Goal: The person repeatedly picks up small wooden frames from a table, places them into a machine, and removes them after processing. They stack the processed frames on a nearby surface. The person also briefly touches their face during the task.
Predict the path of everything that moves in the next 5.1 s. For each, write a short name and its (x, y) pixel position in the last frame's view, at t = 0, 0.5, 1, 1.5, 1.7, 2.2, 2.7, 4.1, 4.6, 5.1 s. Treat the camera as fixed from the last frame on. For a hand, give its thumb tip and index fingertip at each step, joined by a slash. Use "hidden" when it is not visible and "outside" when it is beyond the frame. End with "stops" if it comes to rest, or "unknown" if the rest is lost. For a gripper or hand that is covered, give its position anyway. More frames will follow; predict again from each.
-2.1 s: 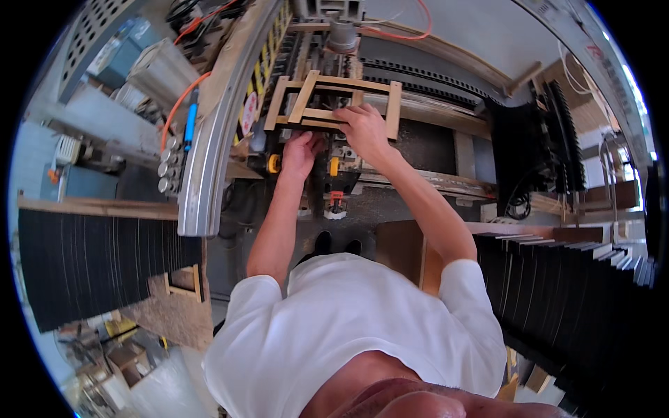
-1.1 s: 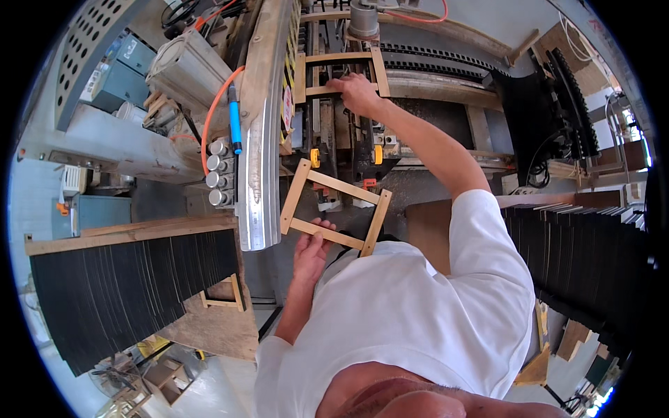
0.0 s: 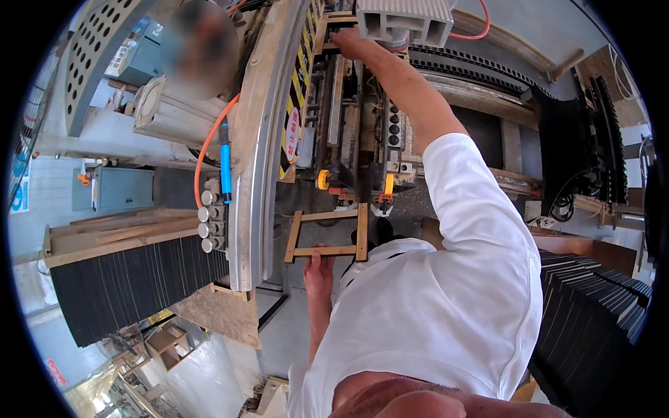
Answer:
small wooden frame: (328, 234) (325, 239) (327, 246) (326, 247) (319, 256) (296, 288) (244, 315) (228, 291) stops
small wooden frame: (340, 33) (333, 43) (323, 36) (334, 32) (336, 34) (346, 28) (352, 33) stops
left hand: (316, 254)/(317, 245) (313, 258)/(314, 251) (307, 260)/(308, 255) (321, 259)/(319, 255) (319, 265)/(316, 262) (305, 286)/(304, 283) (249, 320)/(248, 317) (303, 270)/(305, 269) (357, 240)/(359, 237) (365, 103)/(369, 103)
right hand: (344, 46)/(333, 39) (335, 50)/(323, 46) (332, 46)/(327, 39) (342, 43)/(330, 38) (342, 46)/(333, 42) (352, 40)/(347, 35) (340, 66)/(341, 44) (485, 307)/(502, 287) unknown

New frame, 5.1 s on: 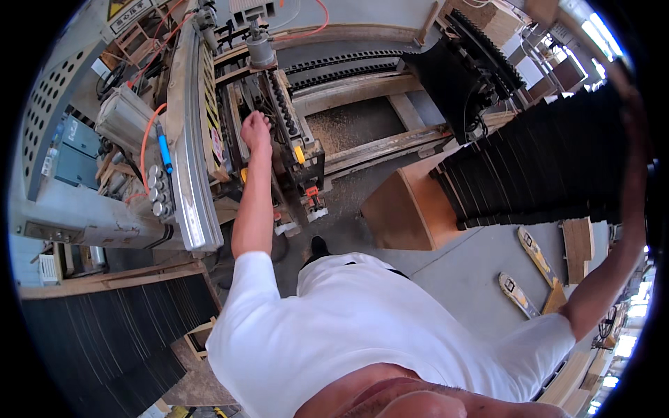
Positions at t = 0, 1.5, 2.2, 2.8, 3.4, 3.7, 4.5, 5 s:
small wooden frame: (236, 64) (251, 128) (257, 221) (262, 244) (274, 237) (275, 243) (267, 293) (232, 361)
small wooden frame: hidden (256, 117) (240, 85) (222, 75) (211, 89) (211, 81) (223, 66) (231, 70)
left hand: (254, 113)/(257, 114) (256, 150)/(255, 144) (261, 257)/(258, 247) (268, 272)/(268, 269) (278, 265)/(277, 263) (281, 266)/(280, 266) (280, 298)/(279, 295) (244, 369)/(243, 366)
right hand: (611, 136)/(610, 108) (274, 129)/(269, 123) (239, 97)/(232, 94) (227, 82)/(222, 83) (214, 94)/(213, 93) (223, 89)/(217, 89) (228, 73)/(225, 72) (242, 101)/(242, 94)

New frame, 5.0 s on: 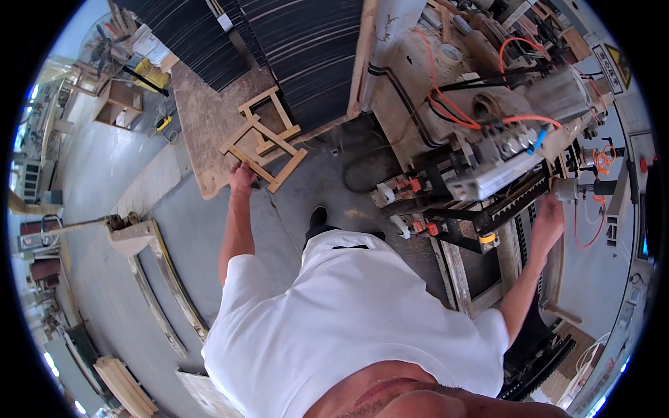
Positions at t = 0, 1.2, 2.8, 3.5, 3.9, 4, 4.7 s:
small wooden frame: (263, 154) (267, 114) (280, 124) stops
small wooden frame: (557, 172) (557, 172) (557, 172) (543, 177) (535, 202) (533, 201) (461, 237)
small wooden frame: hidden hidden hidden (541, 300) (535, 204) (531, 201) (537, 175)
left hand: (246, 160)/(249, 158) (291, 145)/(289, 129) (526, 178)/(524, 181) (531, 165)/(521, 162) (503, 199)/(508, 196) (505, 197)/(510, 195) (413, 227)/(420, 220)
right hand: (544, 199)/(548, 196) (372, 276)/(374, 274) outside (526, 306)/(530, 306) (521, 216)/(526, 214) (514, 212)/(522, 208) (528, 181)/(530, 174)

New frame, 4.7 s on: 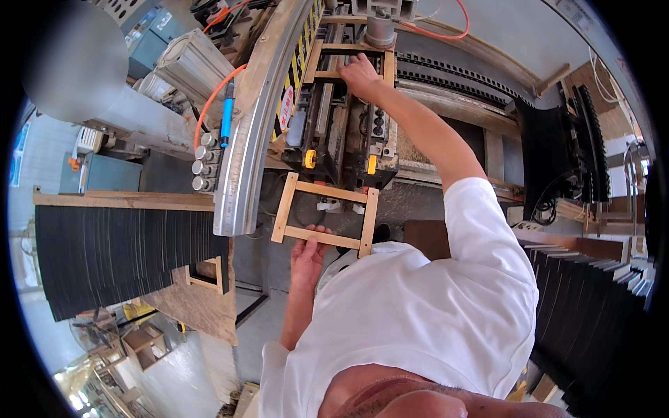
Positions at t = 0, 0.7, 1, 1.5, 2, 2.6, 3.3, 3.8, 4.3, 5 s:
small wooden frame: (326, 214) (302, 221) (309, 219) (312, 233) (306, 243) (245, 284) (209, 266) (197, 269) (202, 274) (202, 274)
small wooden frame: (350, 65) (343, 32) (342, 33) (335, 32) (344, 30) (341, 32) hidden hidden (340, 36) (340, 36)
left hand: (312, 238)/(314, 226) (294, 243)/(294, 237) (301, 238)/(301, 234) (306, 246)/(306, 244) (305, 253)/(304, 251) (245, 299)/(245, 297) (203, 276)/(205, 277) (221, 268)/(208, 266) (227, 265)/(214, 262) (334, 240)/(333, 231)
right hand: (352, 78)/(347, 72) (342, 44)/(339, 45) (345, 43)/(340, 44) (346, 45)/(340, 42) (346, 44)/(342, 43) (342, 37)/(342, 31) (368, 236)/(370, 233) (382, 246)/(382, 249) (407, 259)/(411, 251) unknown

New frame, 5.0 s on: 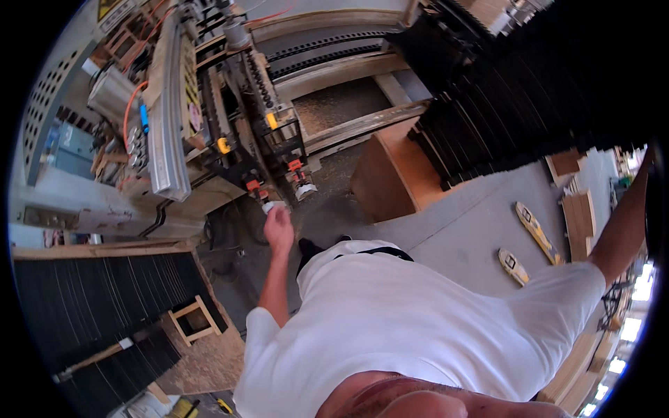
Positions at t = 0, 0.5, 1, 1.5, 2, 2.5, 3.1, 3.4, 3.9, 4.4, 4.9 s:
small wooden frame: (217, 50) (217, 50) (222, 55) (232, 83) (241, 113) (241, 190) (239, 202) (244, 198) (249, 202) (255, 216) (241, 263)
small wooden frame: hidden outside (318, 37) (232, 72) (228, 72) (221, 62) (210, 51) (213, 50) (210, 51) (208, 51) (211, 47)
left hand: (283, 211)/(278, 205) (221, 69)/(230, 74) (215, 68)/(220, 72) (238, 107)/(236, 102) (243, 140)/(241, 135) (246, 223)/(244, 214) (242, 233)/(241, 229) (247, 227)/(247, 224) (252, 226)/(251, 225) (262, 239)/(260, 238) (257, 282)/(254, 281)

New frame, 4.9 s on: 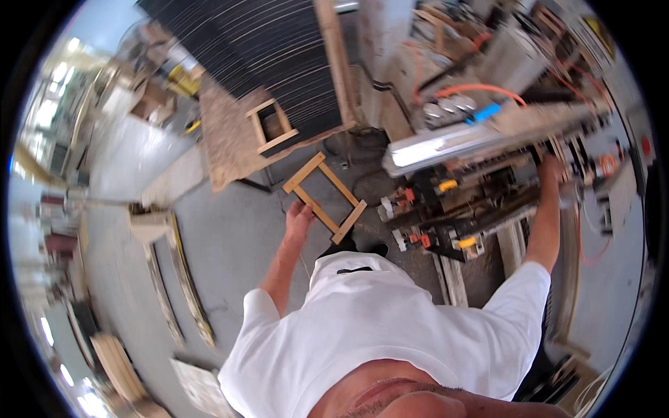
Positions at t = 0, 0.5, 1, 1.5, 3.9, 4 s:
small wooden frame: (325, 196) (258, 152) (280, 131) (273, 126) hidden hidden
small wooden frame: (551, 155) (537, 153) hidden hidden (526, 156) (521, 153)
small wooden frame: hidden hidden hidden hidden (500, 347) (505, 333)
left hand: (307, 205)/(309, 201) (232, 152)/(235, 150) (262, 126)/(260, 130) (283, 148)/(279, 139) (525, 159)/(517, 164) (517, 159)/(511, 165)
right hand: (543, 162)/(546, 159) (510, 192)/(514, 193) (388, 287)/(388, 286) (373, 292)/(375, 292) (474, 342)/(480, 341) (478, 335)/(484, 334)

